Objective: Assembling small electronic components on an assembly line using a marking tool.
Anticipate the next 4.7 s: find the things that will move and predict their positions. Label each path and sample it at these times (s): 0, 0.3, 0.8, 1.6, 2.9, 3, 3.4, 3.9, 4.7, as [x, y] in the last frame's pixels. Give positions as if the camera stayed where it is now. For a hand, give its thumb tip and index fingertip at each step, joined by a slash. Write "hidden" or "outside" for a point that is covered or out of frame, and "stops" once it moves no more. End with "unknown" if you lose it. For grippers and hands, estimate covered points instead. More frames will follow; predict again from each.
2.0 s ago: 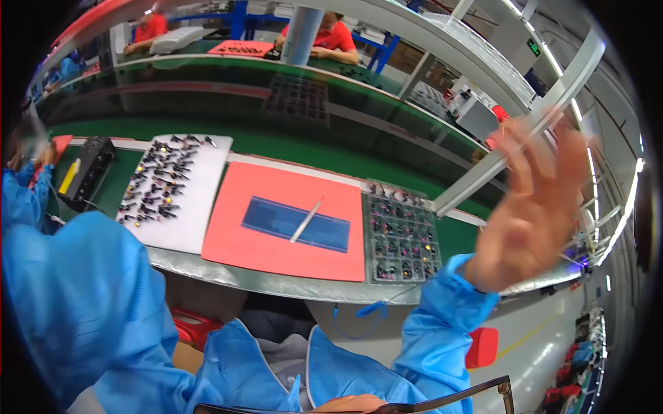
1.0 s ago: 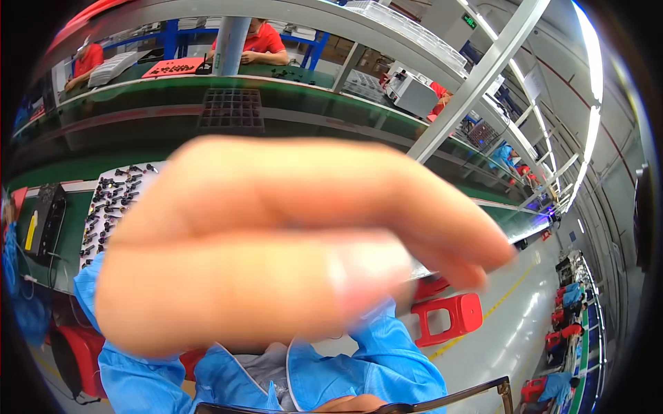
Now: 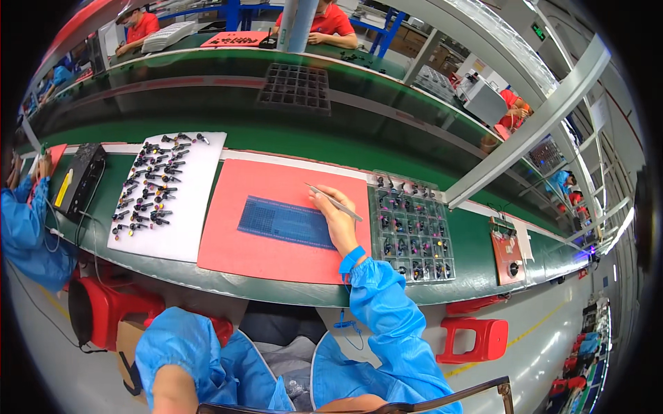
silver tweezers: [335, 203] [346, 199] [348, 204] [344, 205] [321, 206] [316, 206] [314, 211] [319, 222] [330, 245]
left hand: outside [244, 245]/[232, 223] [265, 253]/[249, 221] [244, 229]/[238, 231] [392, 268]/[393, 260] [391, 274]/[392, 265] [389, 271]/[392, 263] [406, 307]/[416, 292] [227, 255]/[227, 247]
right hand: [322, 195]/[319, 188] [329, 194]/[325, 187] [327, 198]/[323, 195] [319, 201]/[319, 199] [302, 197]/[303, 197] [300, 198]/[301, 198] [296, 201]/[297, 203] [318, 200]/[319, 196] [383, 259]/[389, 236]

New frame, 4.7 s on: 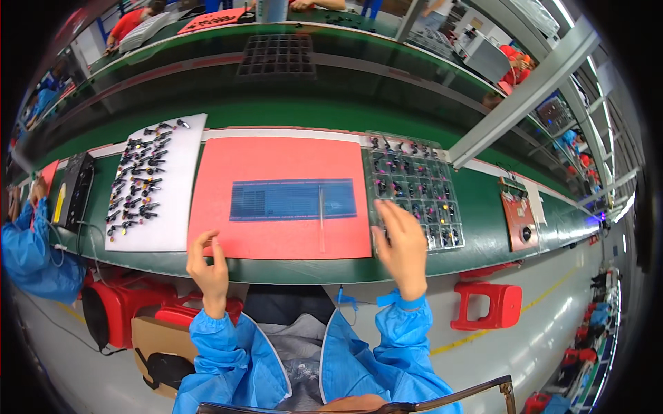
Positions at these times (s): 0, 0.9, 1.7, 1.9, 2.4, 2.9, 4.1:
black earbud with orange tab: hidden hidden hidden hidden [299, 164] [317, 168] [317, 168]
left hand: [214, 240]/[213, 232] [218, 236]/[217, 229] [234, 239]/[232, 236] [233, 238]/[231, 236] [238, 228]/[236, 223] [194, 143]/[195, 139] [174, 131]/[183, 120]
right hand: [381, 229]/[384, 203] [391, 245]/[395, 236] [400, 242]/[406, 235] [399, 240]/[406, 235] [304, 169]/[309, 159] [318, 166]/[311, 142] [359, 217]/[357, 193]

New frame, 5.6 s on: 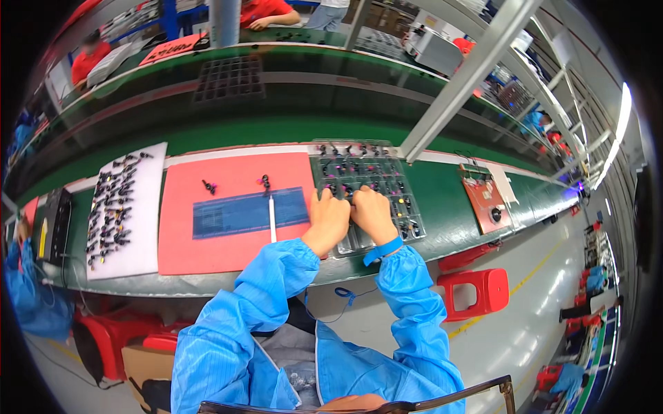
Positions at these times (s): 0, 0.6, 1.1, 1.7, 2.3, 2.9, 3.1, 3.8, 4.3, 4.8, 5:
left hand: [340, 215]/[336, 212] [264, 196]/[262, 192] [205, 183]/[200, 191] [201, 183]/[198, 192] [204, 183]/[201, 187] [95, 265]/[106, 271] [74, 342]/[81, 355] [74, 368]/[71, 379] [58, 367]/[65, 373] [211, 162]/[210, 156] [210, 189]/[211, 181]
right hand: [352, 204]/[357, 204] [301, 172]/[305, 167] [346, 218]/[342, 205] [345, 215]/[346, 206] [244, 177]/[243, 164] [377, 193]/[376, 182] [353, 195]/[350, 186] [334, 197]/[340, 190] [340, 191]/[345, 188] [343, 194]/[345, 177] [330, 185]/[332, 176]

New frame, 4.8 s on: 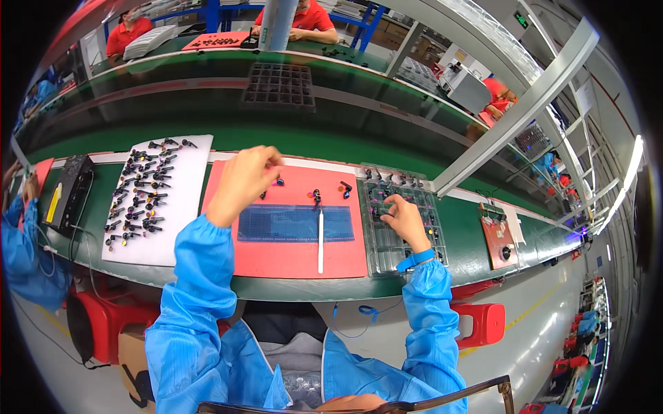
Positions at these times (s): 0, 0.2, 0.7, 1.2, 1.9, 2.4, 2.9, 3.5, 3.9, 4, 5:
silver tweezers: [321, 240] [321, 240] [321, 240] [386, 239] hidden hidden hidden hidden hidden hidden hidden
black earbud with pink tab: [262, 194] [259, 190] [259, 189] [255, 176] [251, 181] [241, 179] [226, 174] [242, 181] [237, 187] stops
black earbud with magenta tab: [279, 181] [279, 181] [279, 181] [279, 181] [279, 181] [279, 180] [246, 171] [263, 177] [259, 181] [255, 175] [230, 173]
black earbud with colored tabs: [388, 210] [375, 210] [361, 217] [346, 225] stops
left hand: [278, 168]/[275, 162] [260, 192]/[262, 184] [259, 191]/[264, 183] [253, 178]/[259, 171] [245, 179]/[249, 173] [237, 182]/[241, 176] [224, 179]/[225, 171] [237, 186]/[240, 180] [234, 190]/[236, 183] [232, 192]/[235, 185] [237, 173]/[235, 162]
right hand: [382, 218]/[386, 203] [374, 209]/[377, 201] [318, 225]/[334, 228] [387, 229]/[390, 244] [443, 229]/[452, 228] [285, 179]/[280, 174] [254, 176]/[254, 170] [269, 182]/[267, 174] [268, 183]/[264, 177] [263, 176]/[260, 170] [249, 176]/[241, 170]

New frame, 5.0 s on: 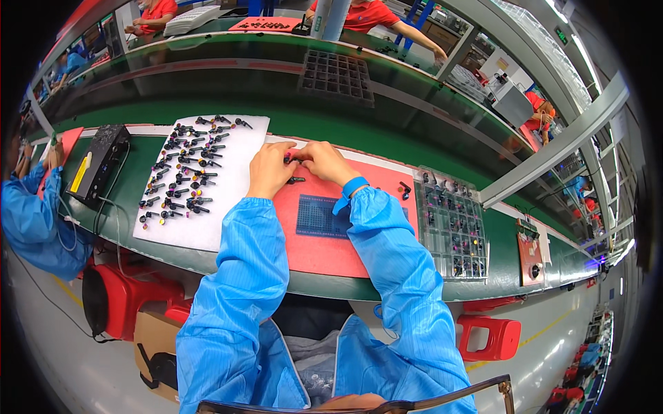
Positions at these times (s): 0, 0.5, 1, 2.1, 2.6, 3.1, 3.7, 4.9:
black earbud with orange tab: [378, 195] [378, 195] [375, 185] [325, 156] [315, 150] [295, 159] stops
black earbud with red tab: [405, 190] [405, 190] [405, 190] [405, 190] [405, 190] [405, 190] [405, 190] [355, 169]
left hand: [297, 159]/[295, 148] [289, 163]/[291, 159] [287, 166]/[292, 163] [290, 163]/[294, 159] [291, 169]/[292, 166] [288, 167]/[283, 162] [291, 161]/[292, 155] [292, 161]/[293, 159]
right hand: [307, 164]/[298, 156] [382, 187]/[369, 191] [374, 188]/[367, 186] [319, 159]/[330, 162] [313, 145]/[312, 149] [300, 164]/[293, 156] [373, 152]/[361, 140] [353, 166]/[357, 165]

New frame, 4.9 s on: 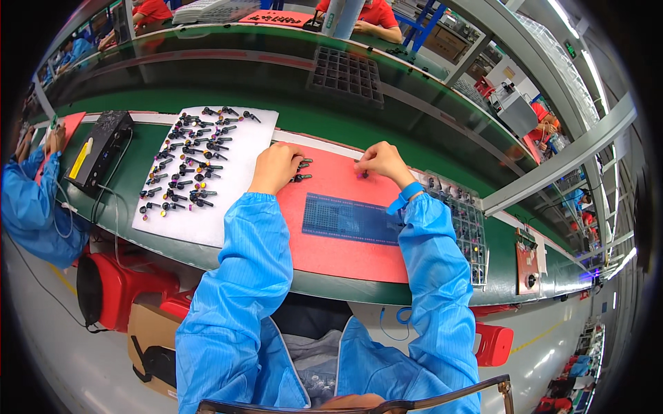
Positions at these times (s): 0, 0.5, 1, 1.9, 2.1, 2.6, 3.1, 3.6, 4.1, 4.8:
black earbud with red tab: [364, 171] [335, 157] [342, 151] [304, 152] [311, 154] [307, 155] [309, 154] [310, 156] [308, 156] hidden
black earbud with colored tabs: hidden hidden hidden hidden hidden [409, 228] [383, 189] [336, 170] [339, 157] [327, 162]
left hand: [298, 158]/[299, 156] [297, 154]/[299, 152] [296, 160]/[299, 159] [293, 152]/[297, 148] [301, 153]/[305, 150] [301, 154]/[303, 151] [300, 154]/[305, 149] [302, 156]/[307, 153] [302, 157]/[306, 153] [316, 162]/[322, 152]
right hand: [359, 167]/[363, 166] [337, 151]/[338, 150] [351, 156]/[350, 151] [310, 156]/[310, 150] [319, 155]/[315, 148] [412, 228]/[410, 220] [377, 189]/[381, 182] [344, 176]/[336, 169] [342, 161]/[341, 153] [334, 165]/[331, 158]

